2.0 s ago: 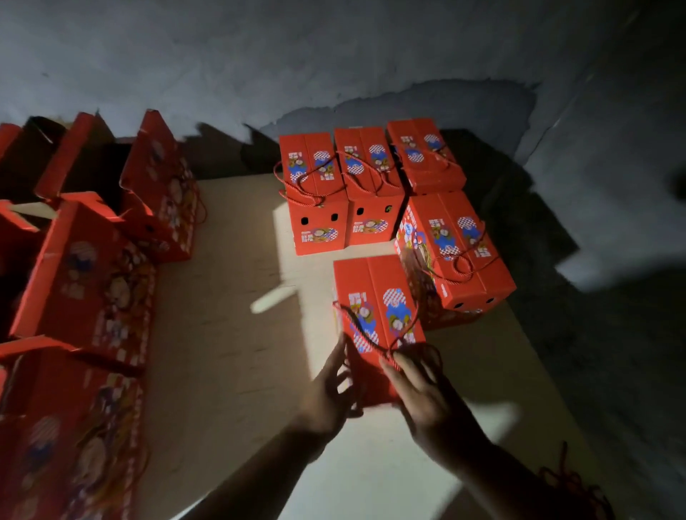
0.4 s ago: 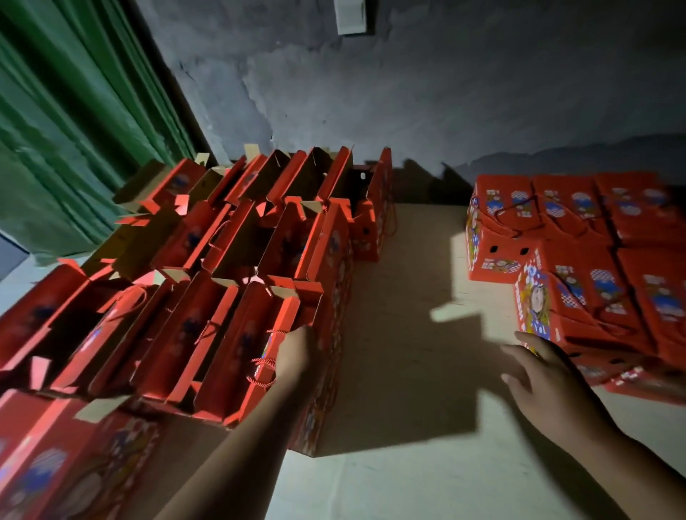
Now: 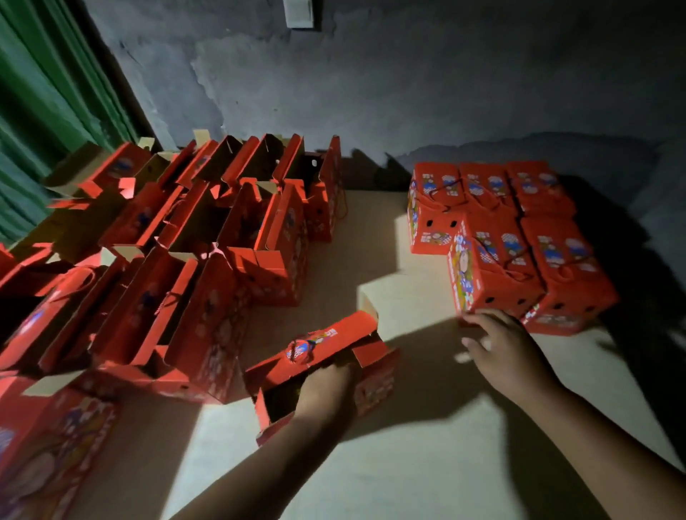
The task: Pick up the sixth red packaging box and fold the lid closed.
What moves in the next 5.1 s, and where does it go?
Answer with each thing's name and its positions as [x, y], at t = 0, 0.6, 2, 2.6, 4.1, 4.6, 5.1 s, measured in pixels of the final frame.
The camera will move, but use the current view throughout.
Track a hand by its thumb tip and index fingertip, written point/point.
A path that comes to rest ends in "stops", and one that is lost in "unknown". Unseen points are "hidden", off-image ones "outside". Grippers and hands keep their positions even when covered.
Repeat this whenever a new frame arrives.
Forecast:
red gift box with rope handles: [322, 375] outside [396, 518] outside outside outside [398, 513]
left hand: [339, 388]/[356, 385] outside outside/[341, 484] outside outside/[346, 511] [347, 514]/[332, 447] outside/[360, 454]
right hand: [471, 345]/[469, 325] outside [488, 512]/[471, 492] outside outside outside/[471, 478] [460, 517]/[450, 467]

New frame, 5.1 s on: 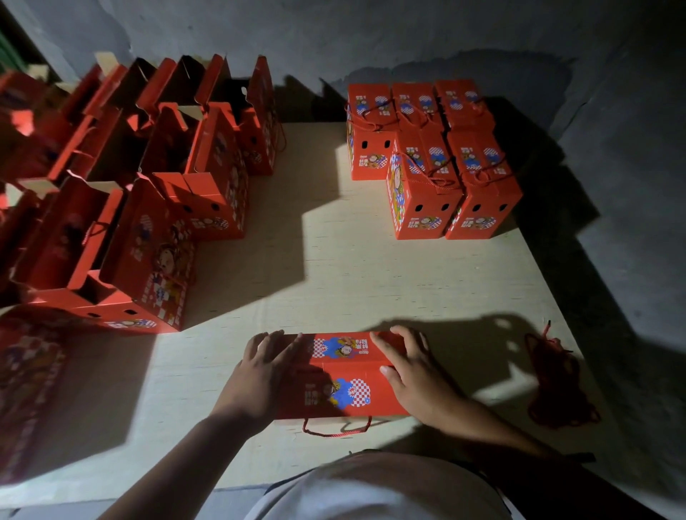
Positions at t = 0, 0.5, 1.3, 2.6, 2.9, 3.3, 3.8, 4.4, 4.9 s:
red gift box with rope handles: [338, 375] [338, 378] [335, 377] [336, 378] [336, 377] [339, 369] [358, 329] [366, 359] [360, 357]
left hand: [293, 382]/[299, 331] [314, 376]/[300, 331] [314, 408]/[290, 350] [325, 430]/[329, 423] [304, 424]/[309, 432] [273, 345]/[281, 345] [294, 301]/[298, 298] [337, 346]/[361, 339] [362, 448]/[353, 389]
right hand: [384, 365]/[376, 331] [385, 370]/[371, 335] [367, 418]/[385, 344] [347, 337]/[341, 313] [361, 321]/[352, 302] [384, 286]/[370, 274] [427, 275]/[418, 266] [371, 343]/[355, 317] [383, 450]/[359, 387]

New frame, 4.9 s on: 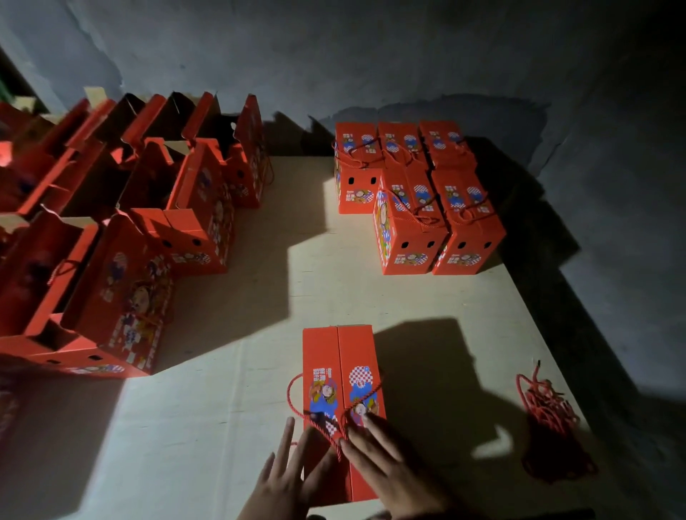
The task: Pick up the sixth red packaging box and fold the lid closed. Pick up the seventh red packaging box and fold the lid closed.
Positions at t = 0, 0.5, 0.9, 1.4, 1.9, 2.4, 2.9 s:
red gift box with rope handles: [343, 407] [344, 368] [352, 292] [362, 227] [364, 212] stops
red gift box with rope handles: [181, 208] [181, 208] [181, 208] [181, 208] [181, 208] [180, 206] [200, 218]
left hand: [344, 519]/[335, 447] [319, 510]/[327, 422] [338, 345]/[353, 299] [352, 259]/[361, 229] [351, 235]/[355, 210] [204, 192]/[179, 184] [220, 209]/[221, 209]
right hand: [367, 518]/[341, 443] [363, 465]/[346, 401] [368, 347]/[361, 304] [382, 252]/[373, 226] [373, 244]/[374, 216] [370, 255]/[375, 220] [377, 258]/[381, 226]

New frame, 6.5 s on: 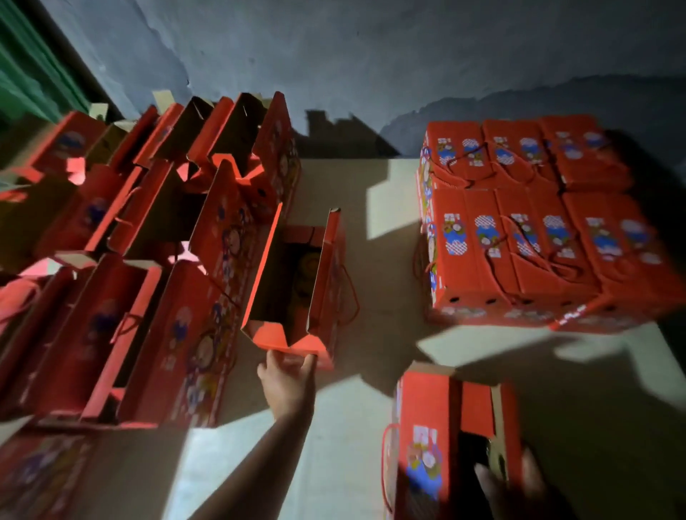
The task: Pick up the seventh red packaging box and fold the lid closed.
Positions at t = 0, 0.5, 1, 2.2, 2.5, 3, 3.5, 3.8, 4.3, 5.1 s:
red gift box with rope handles: hidden [469, 508] outside outside outside outside outside outside outside outside
red gift box with rope handles: hidden [236, 461] [200, 515] [199, 509] stops

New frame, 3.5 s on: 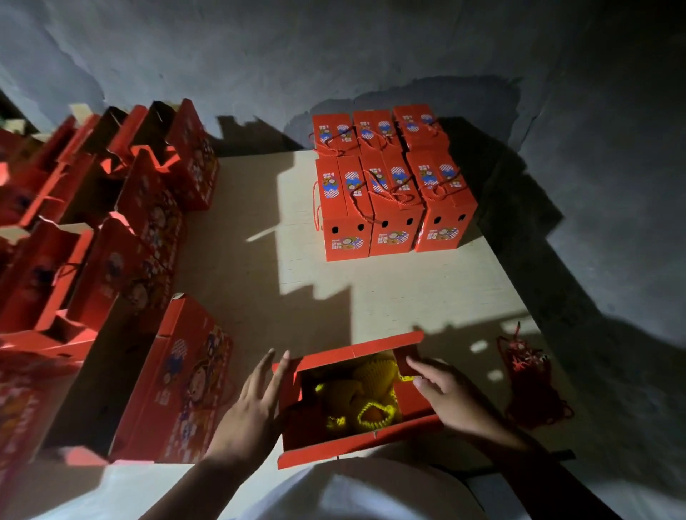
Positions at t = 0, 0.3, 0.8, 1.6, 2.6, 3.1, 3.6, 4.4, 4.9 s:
red gift box with rope handles: [354, 399] [362, 404] [358, 402] [364, 402] [361, 398] [356, 403] [355, 396] [343, 372] [343, 373]
left hand: [299, 406]/[282, 352] [288, 422]/[293, 378] [298, 412]/[301, 379] [330, 404]/[329, 353] [292, 405]/[289, 367] [271, 453]/[294, 417] [289, 438]/[297, 418] [277, 403]/[271, 362] [299, 418]/[288, 370]
right hand: [416, 379]/[409, 359] [424, 371]/[415, 381] [428, 369]/[428, 380] [408, 381]/[386, 339] [404, 368]/[407, 336] [414, 402]/[404, 377] [419, 400]/[415, 368] [406, 377]/[407, 338] [397, 404]/[391, 357]

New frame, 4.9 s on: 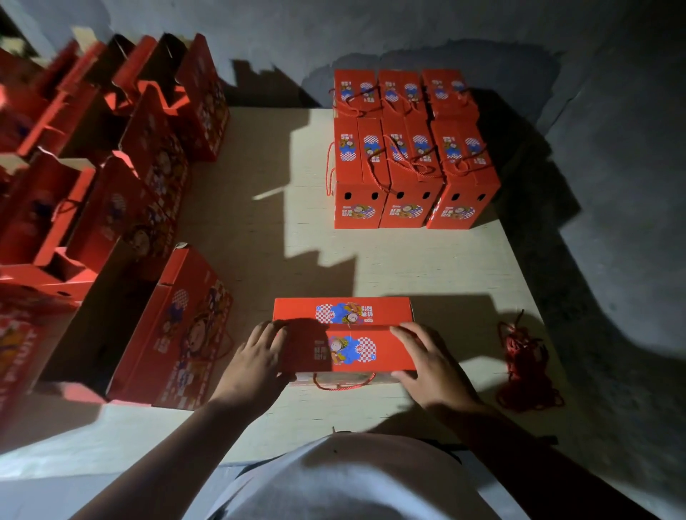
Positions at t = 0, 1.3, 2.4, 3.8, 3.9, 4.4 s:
red gift box with rope handles: [344, 341] [343, 337] [344, 336] [360, 335] [359, 334] [361, 305]
left hand: [296, 380]/[289, 332] [301, 379]/[288, 328] [285, 315]/[293, 311] [315, 325]/[319, 334] [300, 309]/[310, 318] [318, 257]/[332, 262]
right hand: [395, 376]/[394, 330] [391, 375]/[392, 329] [393, 315]/[391, 315] [392, 313]/[376, 330] [414, 295]/[408, 310] [419, 244]/[412, 267]

